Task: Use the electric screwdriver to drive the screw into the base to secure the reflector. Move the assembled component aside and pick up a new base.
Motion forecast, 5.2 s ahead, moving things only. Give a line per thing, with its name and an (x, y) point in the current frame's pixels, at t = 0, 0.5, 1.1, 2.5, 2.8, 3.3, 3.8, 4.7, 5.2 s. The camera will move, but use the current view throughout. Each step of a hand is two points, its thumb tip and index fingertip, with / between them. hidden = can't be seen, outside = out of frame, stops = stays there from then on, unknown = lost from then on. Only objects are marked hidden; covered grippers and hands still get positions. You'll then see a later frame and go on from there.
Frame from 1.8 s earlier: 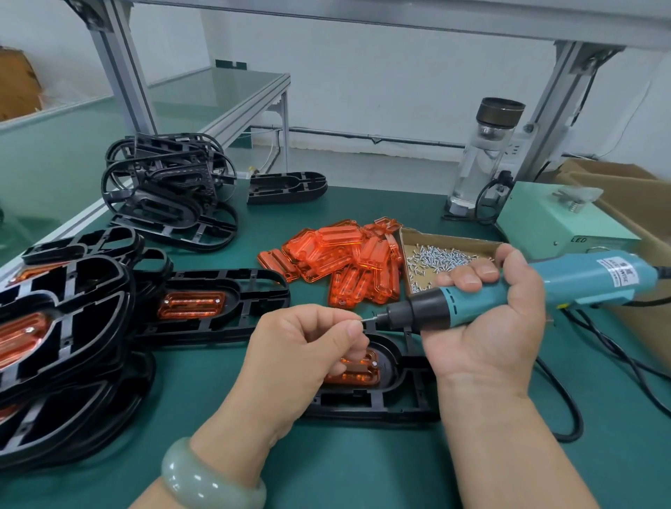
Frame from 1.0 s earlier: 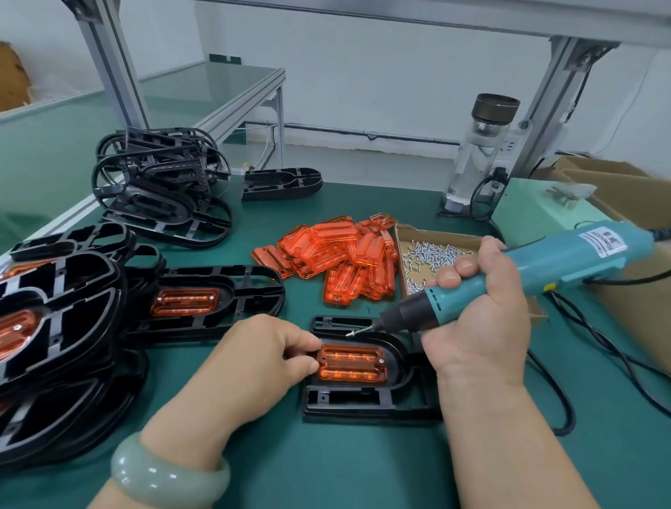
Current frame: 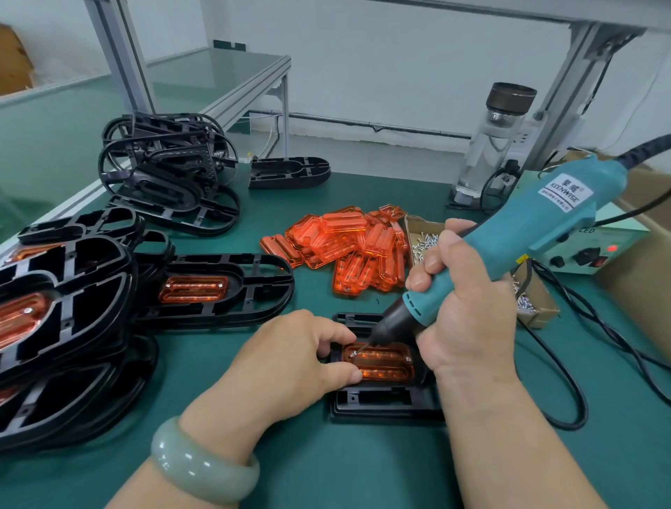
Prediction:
teal electric screwdriver: (501, 246) (453, 210) (448, 205) (573, 249) (596, 265) (571, 267) (547, 269) (544, 261) (546, 260)
black base with orange reflector: (398, 369) (398, 372) (397, 371) (412, 369) (423, 370) (368, 360) (231, 267) (255, 260) (255, 260)
black oval plastic base: (175, 207) (175, 207) (175, 207) (175, 207) (175, 207) (175, 207) (175, 207) (175, 207) (189, 202)
left hand: (364, 367)/(359, 328) (364, 369)/(364, 334) (366, 366)/(362, 329) (369, 339)/(365, 309) (479, 373)/(467, 332) (440, 390)/(416, 311) (290, 310)/(303, 249) (260, 201)/(248, 219) (233, 190)/(247, 191)
right hand: (434, 236)/(442, 229) (371, 230)/(379, 212) (368, 236)/(378, 223) (556, 208)/(555, 206) (601, 219)/(596, 231) unknown

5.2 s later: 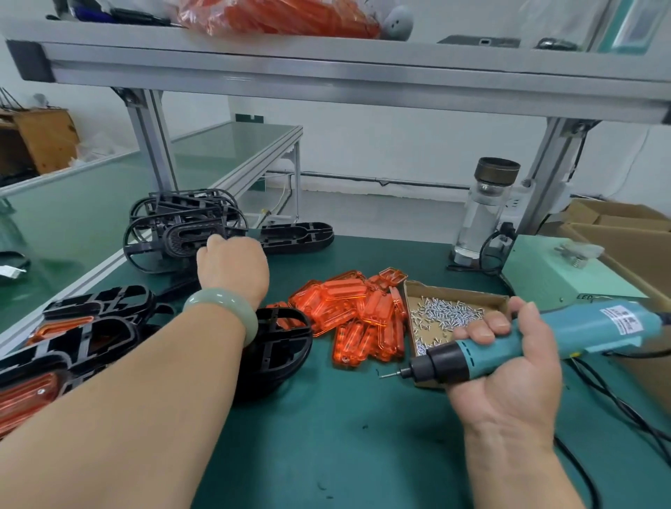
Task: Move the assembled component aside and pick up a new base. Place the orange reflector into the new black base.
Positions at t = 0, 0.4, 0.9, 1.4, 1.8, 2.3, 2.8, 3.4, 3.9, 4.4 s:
teal electric screwdriver: (535, 339) (552, 344) (569, 350) (586, 356) (579, 353) stops
black oval plastic base: (199, 275) (321, 191) (364, 444) (354, 444) (384, 438) stops
orange reflector: hidden hidden hidden hidden hidden hidden hidden (383, 378) (380, 384) (353, 380)
left hand: (240, 263)/(254, 262) (315, 180)/(288, 135) (446, 392)/(465, 354) (458, 449)/(462, 407) (416, 432)/(402, 368) (369, 328)/(361, 316) (370, 326)/(367, 303) (367, 406)/(374, 339) (365, 411)/(373, 341) (350, 398)/(378, 335)
right hand: (519, 300)/(516, 307) (534, 300)/(534, 313) unknown

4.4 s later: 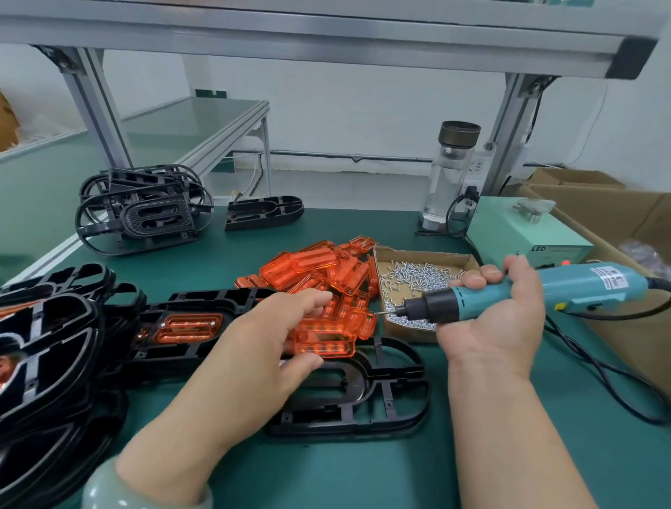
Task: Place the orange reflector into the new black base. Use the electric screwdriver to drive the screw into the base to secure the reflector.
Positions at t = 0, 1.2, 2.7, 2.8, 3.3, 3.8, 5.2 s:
teal electric screwdriver: (524, 294) (518, 294) (525, 293) (526, 293) (534, 296) (539, 296) (531, 294)
orange reflector: (323, 338) (326, 381) (321, 382) (322, 380) (326, 389) stops
left hand: (321, 355)/(343, 291) (304, 379)/(339, 370) (362, 440)/(366, 437) (362, 412)/(362, 412) (375, 326)/(363, 356) (410, 286)/(414, 281) (403, 250)/(409, 256)
right hand: (504, 252)/(506, 272) (494, 250)/(497, 272) (503, 251)/(504, 273) (503, 252)/(505, 273) (512, 253)/(513, 273) (519, 254)/(519, 272) (510, 253)/(510, 272)

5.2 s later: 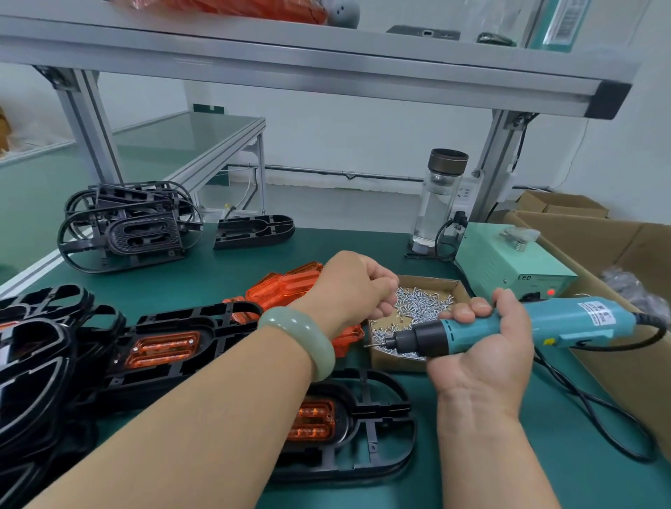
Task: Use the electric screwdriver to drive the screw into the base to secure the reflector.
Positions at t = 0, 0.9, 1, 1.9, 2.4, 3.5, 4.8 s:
teal electric screwdriver: (516, 327) (484, 324) (482, 325) (481, 321) (484, 323) (456, 298) (413, 277)
orange reflector: (305, 420) (305, 420) (305, 420) (305, 420) (305, 420) (320, 421) (321, 422)
small silver screw: hidden (329, 355) (328, 356) (332, 359) (330, 358) (346, 405) hidden
left hand: (391, 278)/(397, 283) (319, 340)/(335, 357) (323, 343)/(336, 360) (331, 349)/(338, 371) (326, 361)/(332, 349) (320, 400)/(332, 391) (321, 398)/(335, 384)
right hand: (495, 285)/(496, 304) (472, 281)/(471, 289) (469, 281)/(468, 288) (461, 281)/(460, 283) (469, 281)/(469, 287) (406, 277)/(416, 285) (355, 289)/(355, 281)

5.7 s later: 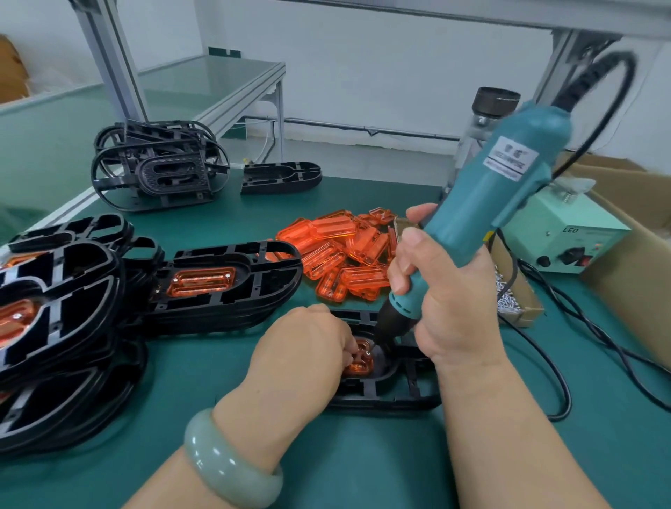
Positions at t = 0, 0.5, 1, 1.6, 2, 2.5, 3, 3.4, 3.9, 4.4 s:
teal electric screwdriver: (474, 212) (561, 243) (597, 273) (589, 271) (585, 268) (551, 261) (533, 292) (520, 301) (525, 296) (541, 296)
small silver screw: hidden hidden hidden hidden hidden hidden (340, 311) (359, 317) stops
left hand: (356, 337)/(362, 325) (357, 336)/(360, 336) (419, 259)/(425, 250) (419, 272)/(429, 281) (436, 249)/(440, 247) (368, 273)/(383, 265) (325, 306)/(343, 302) (345, 314)/(365, 311) (351, 318)/(368, 324) (339, 326)/(346, 306)
right hand: (402, 229)/(408, 217) (510, 217)/(517, 216) (573, 226)/(576, 245) (566, 232)/(549, 245) (553, 226)/(553, 239) (520, 221)/(522, 236) (519, 245)/(521, 263) (508, 256)/(508, 265) (508, 256)/(508, 261) (521, 253)/(522, 259)

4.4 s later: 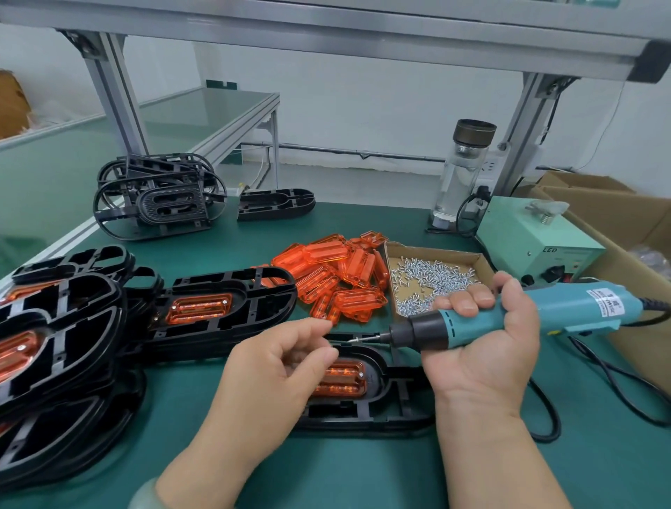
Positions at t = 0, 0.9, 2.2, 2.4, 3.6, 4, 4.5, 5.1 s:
teal electric screwdriver: (519, 316) (491, 293) (375, 250) (395, 254) (447, 274) (465, 277) (485, 280) (544, 297)
black oval plastic base: (365, 384) (389, 408) (389, 409) (389, 409) (391, 410) (391, 407) (390, 406) (400, 407)
orange reflector: (338, 379) (366, 399) (366, 401) (366, 401) (369, 403) (369, 400) (368, 400) (394, 405)
small silver screw: (353, 340) (345, 382) (337, 394) (337, 396) (339, 396) (336, 393) hidden hidden
left hand: (331, 350)/(338, 329) (352, 408)/(343, 366) (355, 412)/(357, 391) (354, 412)/(357, 396) (353, 406)/(354, 361) (353, 402)/(357, 361) (352, 401)/(350, 368) (440, 459)/(420, 347)
right hand: (499, 276)/(499, 281) (441, 272)/(446, 271) (314, 291)/(312, 264) (331, 286)/(329, 260) (373, 292)/(374, 267) (386, 294)/(386, 269) (380, 297)/(386, 264) (534, 259)/(534, 258)

